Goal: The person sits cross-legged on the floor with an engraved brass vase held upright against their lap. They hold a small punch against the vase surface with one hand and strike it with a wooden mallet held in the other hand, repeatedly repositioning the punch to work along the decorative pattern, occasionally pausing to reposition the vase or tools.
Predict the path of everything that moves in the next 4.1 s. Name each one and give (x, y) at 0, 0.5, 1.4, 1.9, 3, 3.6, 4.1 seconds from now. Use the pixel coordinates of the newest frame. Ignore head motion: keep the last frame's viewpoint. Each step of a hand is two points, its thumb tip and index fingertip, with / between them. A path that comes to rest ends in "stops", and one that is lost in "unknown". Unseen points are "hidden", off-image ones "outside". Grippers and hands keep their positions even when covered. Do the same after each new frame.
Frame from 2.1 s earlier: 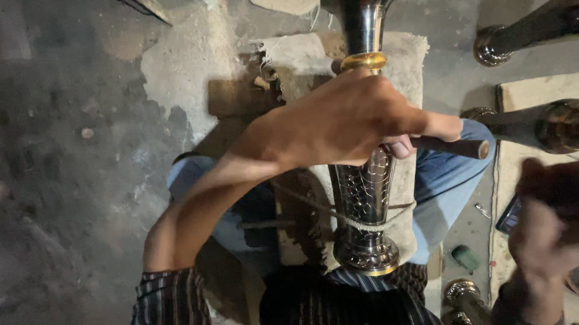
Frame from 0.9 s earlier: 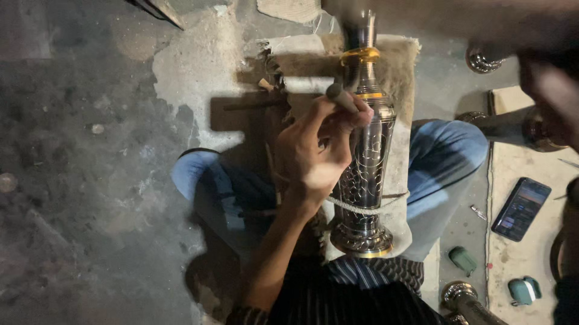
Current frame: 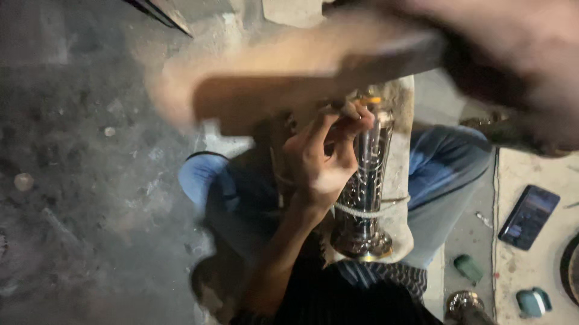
metal engraving punch: (350, 110) (374, 102) (397, 102) (418, 127) (207, 164) (196, 194) (197, 191)
wooden mallet stick: (317, 72) (422, 54) (538, 52) (507, 125) (464, 162) (510, 204) (513, 197)
left hand: (357, 120)/(359, 111) (369, 115)/(376, 102) (380, 116)/(397, 98) (402, 124)/(425, 123) (214, 148)/(212, 144) (206, 181)/(198, 178) (207, 178)/(196, 172)
right hand: (411, 59)/(391, 42) (470, 56)/(446, 25) (509, 93)/(500, 31) (501, 150)/(524, 107) (438, 172)/(459, 158) (457, 208)/(463, 205) (457, 207)/(465, 199)

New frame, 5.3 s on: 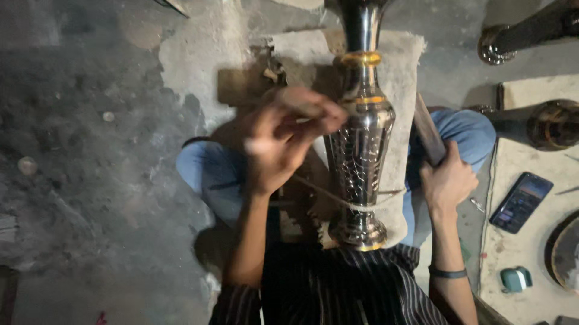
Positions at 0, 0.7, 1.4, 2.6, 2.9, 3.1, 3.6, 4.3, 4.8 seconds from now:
metal engraving punch: (312, 112) (390, 97) (354, 107) (331, 123) (353, 113) (356, 110) (381, 110) (416, 132) (350, 66)
wooden mallet stick: (430, 134) (522, 91) (498, 19) (322, 86) (384, 59) (436, 16) (456, 57) (544, 149) (514, 179)
left hand: (328, 119)/(318, 104) (384, 113)/(400, 94) (360, 115)/(363, 111) (355, 127)/(346, 125) (348, 121)/(355, 116) (359, 121)/(365, 115) (374, 123)/(383, 111) (389, 125)/(434, 117) (365, 88)/(369, 72)
right hand: (425, 155)/(447, 138) (503, 93)/(502, 70) (471, 59)/(451, 35) (415, 71)/(377, 56) (449, 64)/(410, 39) (446, 72)/(405, 37) (473, 94)/(454, 51) (494, 156)/(538, 130) (460, 167)/(498, 158)

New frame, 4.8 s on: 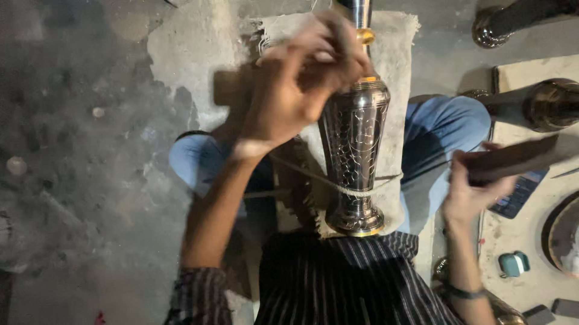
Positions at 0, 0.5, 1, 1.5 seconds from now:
metal engraving punch: (342, 41) (355, 84) (360, 91) (329, 100)
wooden mallet stick: (511, 160) (518, 63) (507, 16) hidden
left hand: (358, 64)/(362, 46) (359, 101)/(363, 90) (356, 99)/(365, 92) (347, 110)/(343, 107)
right hand: (457, 150)/(495, 139) (471, 97)/(520, 56) (490, 58)/(507, 7) unknown

